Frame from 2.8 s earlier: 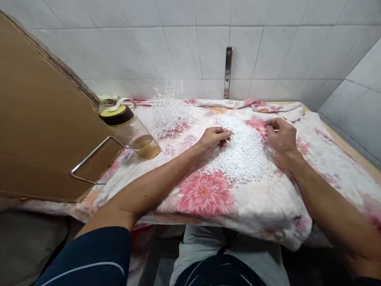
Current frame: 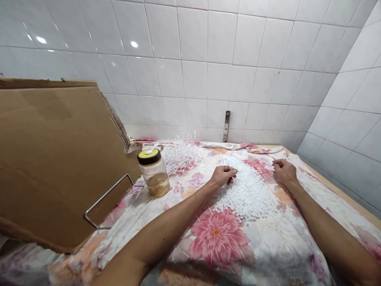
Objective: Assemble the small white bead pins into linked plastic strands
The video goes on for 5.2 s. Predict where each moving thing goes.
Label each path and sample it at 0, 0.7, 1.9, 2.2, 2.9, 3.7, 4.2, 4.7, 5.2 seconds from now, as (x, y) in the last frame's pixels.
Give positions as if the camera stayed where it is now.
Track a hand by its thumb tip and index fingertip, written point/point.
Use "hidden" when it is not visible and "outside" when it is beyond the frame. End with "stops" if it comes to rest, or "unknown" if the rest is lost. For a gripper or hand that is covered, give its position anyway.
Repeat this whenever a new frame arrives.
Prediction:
small white plastic strand with bead pins: (233, 173) (232, 174) (234, 166) (236, 163) (230, 158) (223, 160) (225, 165) (230, 165) (231, 164)
left hand: (240, 171)/(235, 176) (238, 171)/(233, 174) (237, 162)/(234, 168) (241, 161)/(237, 166) (237, 158)/(233, 161) (233, 157)/(229, 161) (234, 161)/(231, 164) (238, 160)/(234, 164) (236, 157)/(235, 165)
right hand: (276, 165)/(273, 163) (278, 167)/(275, 164) (240, 173)/(237, 167) (238, 168)/(236, 165) (242, 152)/(238, 153) (240, 153)/(234, 157) (239, 157)/(230, 156) (237, 164)/(236, 164) (234, 162)/(237, 165)

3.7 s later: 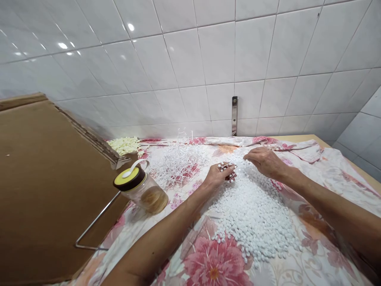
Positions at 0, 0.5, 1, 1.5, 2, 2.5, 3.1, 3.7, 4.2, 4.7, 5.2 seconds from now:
small white plastic strand with bead pins: (227, 170) (231, 174) (236, 175) (237, 176) stops
left hand: (239, 167)/(235, 169) (242, 171)/(238, 172) (246, 171)/(242, 174) (244, 168)/(243, 175) (247, 175)/(243, 177) (248, 178)/(242, 179) (247, 176)/(242, 180) stops
right hand: (250, 158)/(243, 161) (250, 161)/(238, 158) (245, 174)/(245, 172) (241, 175)/(246, 175) (245, 178)/(247, 176) (241, 177)/(246, 174) (240, 178)/(244, 174) (240, 180)/(245, 172) (239, 176)/(245, 170) (240, 177)/(245, 172) (243, 177)/(245, 172)

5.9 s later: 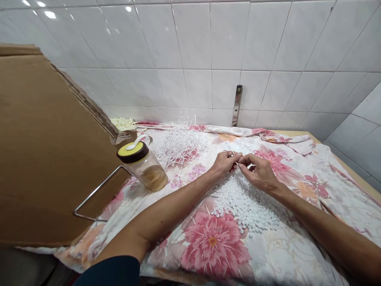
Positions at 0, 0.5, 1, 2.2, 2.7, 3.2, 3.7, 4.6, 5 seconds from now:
left hand: (245, 152)/(237, 161) (246, 154)/(241, 161) (248, 156)/(240, 162) (246, 157)/(239, 160) (248, 162)/(242, 165) (246, 160)/(242, 163) stops
right hand: (241, 165)/(241, 165) (241, 157)/(246, 156) (243, 158)/(248, 156) (238, 166)/(238, 168) (244, 157)/(245, 156) (241, 161)/(245, 158) (242, 161)/(246, 157) (240, 171)/(238, 170) (242, 165)/(240, 165)

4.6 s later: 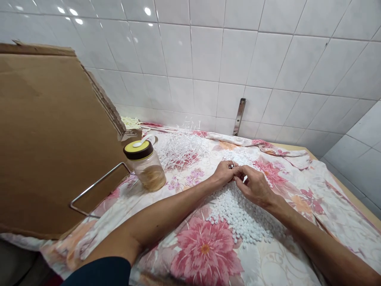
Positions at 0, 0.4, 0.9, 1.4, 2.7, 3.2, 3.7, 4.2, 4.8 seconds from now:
small white plastic strand with bead pins: (233, 167) (233, 166) (235, 167) (237, 169) (234, 163) (245, 166) (244, 168) (244, 165) (240, 168)
left hand: (245, 169)/(239, 172) (246, 168)/(240, 172) (244, 170)/(241, 173) (243, 175)/(244, 176) (243, 157)/(242, 168) (249, 162)/(249, 172) (248, 165)/(246, 173) (246, 159)/(246, 165) (248, 160)/(243, 167)
right hand: (238, 179)/(236, 178) (241, 174)/(239, 174) (245, 167)/(245, 166) (245, 169)/(244, 169) (247, 171)/(248, 174) (243, 163)/(248, 164) (247, 162)/(249, 164) (248, 163)/(250, 165) (249, 166)/(251, 166)

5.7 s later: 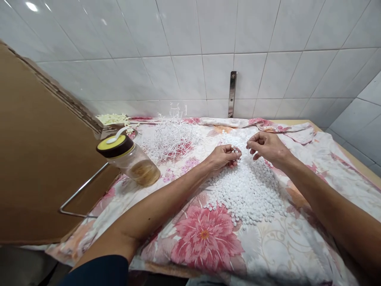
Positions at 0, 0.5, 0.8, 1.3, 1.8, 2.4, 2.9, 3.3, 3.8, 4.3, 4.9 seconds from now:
right hand: (245, 145)/(250, 146) (246, 144)/(249, 145) (245, 146)/(248, 146) (243, 146)/(247, 146) (240, 147)/(245, 147) (239, 150)/(243, 151) (240, 154)/(242, 152) (241, 156)/(244, 155) (238, 156)/(242, 159) (237, 156)/(247, 161) (238, 159)/(242, 155)

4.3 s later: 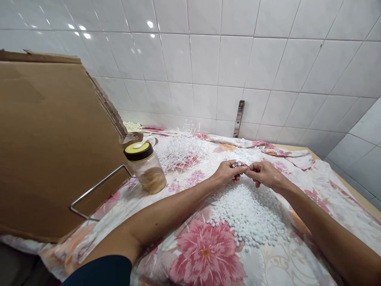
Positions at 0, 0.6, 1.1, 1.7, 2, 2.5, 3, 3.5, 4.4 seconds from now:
small white plastic strand with bead pins: (238, 165) (237, 166) (239, 168) (239, 169) (239, 169) (234, 163) (236, 164) (236, 164) (231, 162)
left hand: (251, 168)/(245, 169) (246, 168)/(242, 170) (251, 173)/(242, 170) (247, 175)/(243, 172) (244, 174)/(240, 173) (246, 166)/(238, 166) (248, 166)/(238, 166) (249, 169)/(241, 166) (240, 167)/(236, 165)
right hand: (243, 173)/(252, 179) (244, 175)/(247, 173) (242, 175)/(248, 172) (244, 177)/(251, 173) (243, 180)/(246, 176) (245, 169)/(253, 167) (240, 172)/(247, 169) (242, 171)/(247, 168) (240, 179)/(245, 175)

